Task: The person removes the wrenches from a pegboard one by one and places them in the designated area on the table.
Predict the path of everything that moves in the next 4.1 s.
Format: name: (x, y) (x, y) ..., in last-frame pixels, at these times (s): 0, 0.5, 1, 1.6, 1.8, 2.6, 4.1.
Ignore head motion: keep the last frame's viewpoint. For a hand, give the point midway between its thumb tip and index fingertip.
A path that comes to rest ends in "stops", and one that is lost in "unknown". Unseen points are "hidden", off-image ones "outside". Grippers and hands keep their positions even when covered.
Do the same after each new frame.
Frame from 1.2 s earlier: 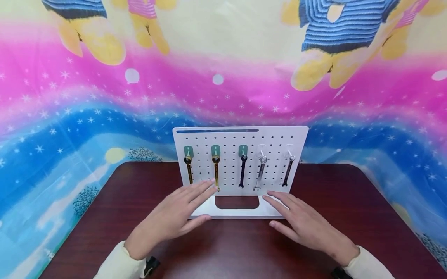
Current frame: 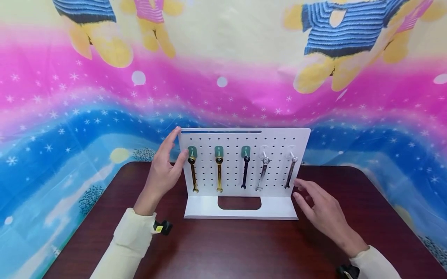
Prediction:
small silver wrench: (291, 173) (291, 173) (291, 173) (287, 173) (288, 175) (293, 181) (312, 188)
right hand: (298, 189) (300, 181) (296, 177) (289, 178) (288, 180) (295, 178) (313, 184)

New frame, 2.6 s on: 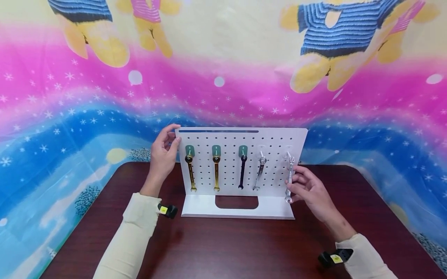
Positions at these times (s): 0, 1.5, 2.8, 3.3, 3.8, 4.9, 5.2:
small silver wrench: (290, 180) (309, 186) (301, 206) (301, 207) (303, 211) stops
right hand: (291, 177) (309, 183) (302, 205) (303, 206) (294, 195) (262, 180) (261, 182)

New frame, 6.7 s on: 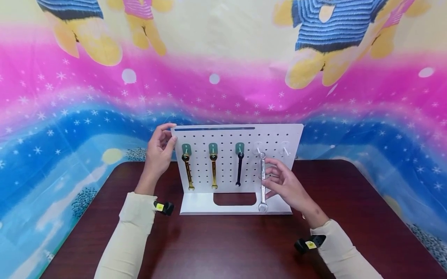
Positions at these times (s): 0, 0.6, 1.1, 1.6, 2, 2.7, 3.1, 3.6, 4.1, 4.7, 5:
large silver wrench: (263, 182) (272, 183) (283, 197) (296, 201) (304, 200) (306, 202) stops
right hand: (264, 172) (273, 173) (283, 185) (296, 190) (304, 190) (306, 191) (304, 190) (305, 190) (298, 185) (291, 183) (279, 184)

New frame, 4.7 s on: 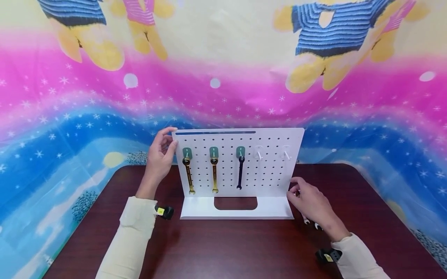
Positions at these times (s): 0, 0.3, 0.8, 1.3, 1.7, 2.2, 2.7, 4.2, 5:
purple wrench: (240, 174) (240, 174) (240, 174) (240, 174) (240, 176) (242, 180) (242, 181) (244, 182) (254, 191)
right hand: (292, 187) (280, 187) (257, 182) (245, 178) (242, 181) (243, 177) (243, 177) (245, 174) (255, 184)

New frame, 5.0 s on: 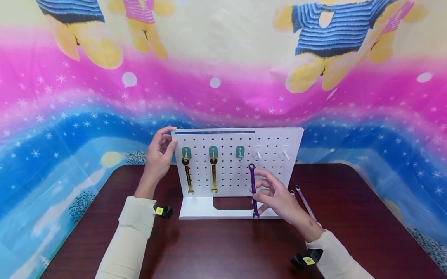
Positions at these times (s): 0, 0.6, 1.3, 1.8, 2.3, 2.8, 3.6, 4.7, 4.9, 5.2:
purple wrench: (254, 191) (269, 201) (290, 204) (309, 206) (318, 207) (317, 208) (317, 209) (322, 215) stops
right hand: (255, 184) (271, 195) (291, 196) (308, 197) (316, 200) (317, 201) (316, 202) (309, 198) (298, 196) (283, 197)

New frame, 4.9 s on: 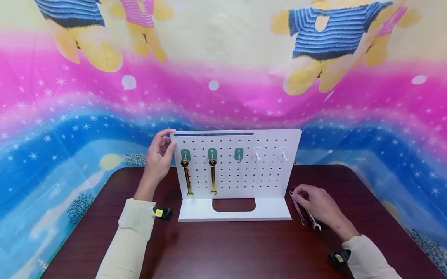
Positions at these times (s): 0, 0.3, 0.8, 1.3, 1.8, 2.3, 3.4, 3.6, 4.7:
gold wrench: (213, 177) (213, 177) (213, 177) (213, 177) (210, 178) (209, 183) (211, 190) (212, 190) (219, 193)
right hand: (297, 197) (282, 198) (255, 200) (230, 189) (214, 181) (212, 182) (213, 184) (213, 183) (220, 186)

